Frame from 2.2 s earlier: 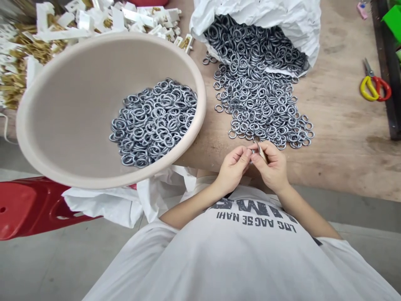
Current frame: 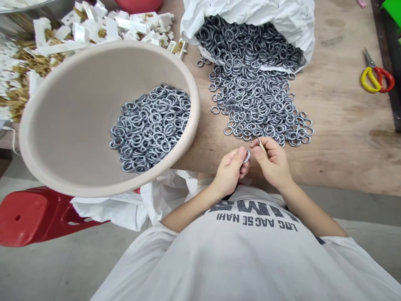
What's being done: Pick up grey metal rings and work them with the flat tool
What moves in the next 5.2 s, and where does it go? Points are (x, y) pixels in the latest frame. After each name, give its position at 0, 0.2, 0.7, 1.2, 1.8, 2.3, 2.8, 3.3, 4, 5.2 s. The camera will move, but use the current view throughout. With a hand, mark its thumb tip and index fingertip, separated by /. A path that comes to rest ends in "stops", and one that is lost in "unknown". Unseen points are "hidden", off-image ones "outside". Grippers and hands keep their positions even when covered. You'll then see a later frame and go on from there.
flat blade tool with pale handle: (262, 147) (253, 161) (240, 146) (230, 135) (255, 156) (258, 154) (249, 155) (238, 131) (266, 150) (253, 145)
grey metal ring: (246, 156) (246, 154) (242, 167) (210, 161) hidden hidden hidden hidden hidden hidden
grey metal ring: hidden hidden hidden hidden (244, 152) (244, 157) (242, 163) (217, 156) hidden hidden
grey metal ring: hidden hidden hidden hidden hidden hidden hidden hidden (248, 149) (245, 165)
small bunch of grey metal rings: hidden hidden hidden (206, 169) (241, 169) (238, 171) (234, 177) (214, 169) (239, 167) (238, 175)
left hand: (246, 147)/(245, 162) (244, 144)/(243, 160) (240, 157)/(239, 174) (210, 149)/(216, 154) (247, 149)/(249, 158) (246, 153)/(243, 166) (244, 158)/(240, 173) (219, 155)/(225, 154) (241, 146)/(246, 153) (245, 156)/(241, 170)
right hand: (253, 151)/(251, 150) (247, 165)/(251, 164) (249, 145)/(251, 150) (229, 139)/(229, 139) (246, 160)/(243, 148) (248, 160)/(246, 154) (248, 157)/(250, 162) (237, 135)/(240, 130) (253, 150)/(253, 150) (250, 149)/(252, 154)

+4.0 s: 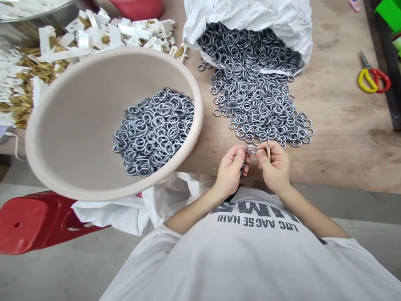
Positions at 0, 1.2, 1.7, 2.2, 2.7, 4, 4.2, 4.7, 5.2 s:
flat blade tool with pale handle: (268, 150) (255, 146) (243, 135) (259, 148) (260, 151) (257, 155) (257, 156) (257, 159) (262, 159)
grey metal ring: (251, 150) (248, 165) (226, 156) hidden hidden hidden hidden hidden hidden
grey metal ring: hidden hidden hidden (245, 148) (251, 151) (248, 155) (248, 155) (249, 159) (250, 169)
small bunch of grey metal rings: (242, 168) (242, 176) (222, 169) (238, 168) (245, 170) (242, 170) (242, 170) (243, 174) (245, 176)
left hand: (244, 148)/(248, 154) (248, 157)/(245, 171) (228, 155)/(233, 152) (243, 147)/(247, 149) (249, 150)/(249, 159) (248, 152)/(250, 160) (248, 153)/(251, 161) (249, 156)/(252, 166) (253, 161)/(251, 171)
right hand: (256, 151)/(256, 151) (253, 150)/(254, 155) (242, 137)/(242, 137) (250, 150)/(250, 149) (253, 156)/(249, 148) (248, 163)/(247, 152) (247, 164)/(246, 153) (248, 167)/(250, 158) (251, 161)/(253, 162)

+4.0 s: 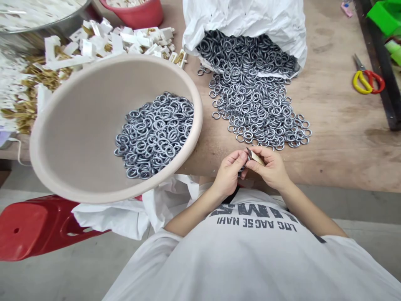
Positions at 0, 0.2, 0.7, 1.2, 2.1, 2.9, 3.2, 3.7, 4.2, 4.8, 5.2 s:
flat blade tool with pale handle: (255, 156) (255, 157) (255, 160) (260, 160) (260, 160) (260, 160) (260, 160) (257, 165) (262, 160) (262, 156) (253, 169)
grey metal ring: (247, 156) (246, 156) (247, 160) (249, 170) (250, 170) (250, 171) (250, 171) (249, 162) (250, 169) (248, 166) (243, 161)
small bunch of grey metal rings: (241, 171) (241, 171) (242, 175) (244, 177) (244, 178) (244, 179) (244, 179) (243, 178) (244, 179) (243, 175) (239, 173)
left hand: (246, 153)/(249, 161) (246, 154)/(250, 162) (247, 157)/(251, 167) (251, 162)/(249, 172) (251, 163)/(249, 174) (252, 163)/(250, 174) (251, 163)/(250, 172) (250, 160)/(250, 170) (252, 162)/(249, 173) (248, 158)/(247, 172) (242, 153)/(243, 168)
right hand: (247, 164)/(245, 153) (246, 165)/(245, 154) (246, 168)/(248, 160) (249, 162)/(251, 163) (250, 162)/(251, 164) (251, 162)/(251, 163) (251, 163)/(250, 163) (245, 172)/(247, 161) (251, 163)/(251, 162) (253, 161)/(255, 163) (248, 175)/(255, 177)

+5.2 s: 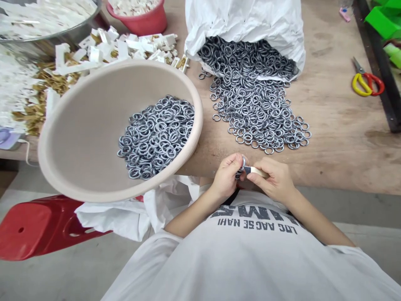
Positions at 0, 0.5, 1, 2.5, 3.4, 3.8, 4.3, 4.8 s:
flat blade tool with pale handle: (253, 171) (251, 166) (256, 167) (267, 158) (264, 158) (264, 160) stops
small bunch of grey metal rings: (238, 174) (237, 175) (240, 179) (239, 164) (240, 165) (241, 172) (239, 175) (240, 177)
left hand: (241, 154)/(242, 169) (242, 154)/(243, 168) (246, 161)/(245, 174) (252, 159)/(249, 162) (250, 161)/(250, 166) (247, 157)/(246, 162) (246, 159)/(245, 164) (250, 163)/(249, 168)
right hand: (247, 176)/(254, 178) (247, 170)/(249, 174) (245, 172)/(251, 169) (257, 159)/(257, 165) (255, 158)/(254, 164) (256, 160)/(255, 163) (253, 164)/(251, 166) (255, 164)/(253, 166)

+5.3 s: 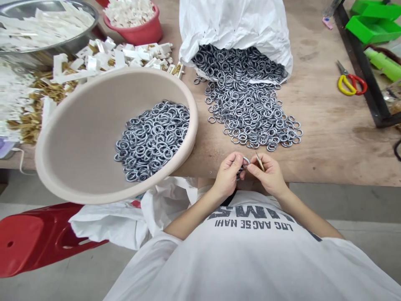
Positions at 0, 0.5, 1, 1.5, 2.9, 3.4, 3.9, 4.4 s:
flat blade tool with pale handle: (260, 162) (257, 162) (256, 160) (249, 165) (253, 152) (254, 156) (258, 156) (262, 158)
left hand: (242, 155)/(244, 163) (243, 156)/(244, 166) (246, 159)/(245, 172) (242, 154)/(243, 166) (246, 155)/(244, 157) stops
right hand: (248, 167)/(250, 166) (246, 165)/(248, 163) (245, 164)/(247, 161) (247, 169)/(246, 174) (247, 154)/(247, 153) (248, 158)/(248, 155) (253, 157)/(253, 157) (259, 159)/(258, 157)

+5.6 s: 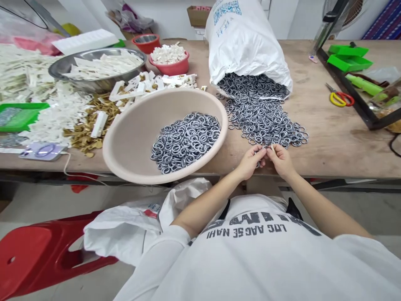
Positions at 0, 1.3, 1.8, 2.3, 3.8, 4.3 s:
flat blade tool with pale handle: (273, 150) (268, 151) (273, 141) (274, 108) hidden hidden
small bunch of grey metal rings: (259, 162) (257, 162) (256, 148) hidden hidden hidden
heap of grey metal rings: (253, 88) (253, 88) (253, 88) (253, 88) (255, 91) (259, 104)
left hand: (267, 149)/(266, 153) (261, 146)/(257, 151) (270, 140)/(267, 144) (210, 123)/(205, 124) (248, 81)/(237, 79) (258, 90)/(252, 89)
right hand: (267, 150)/(267, 152) (264, 152)/(260, 153) (269, 142)/(266, 147) (268, 108)/(266, 114) (266, 81)/(266, 77) unknown

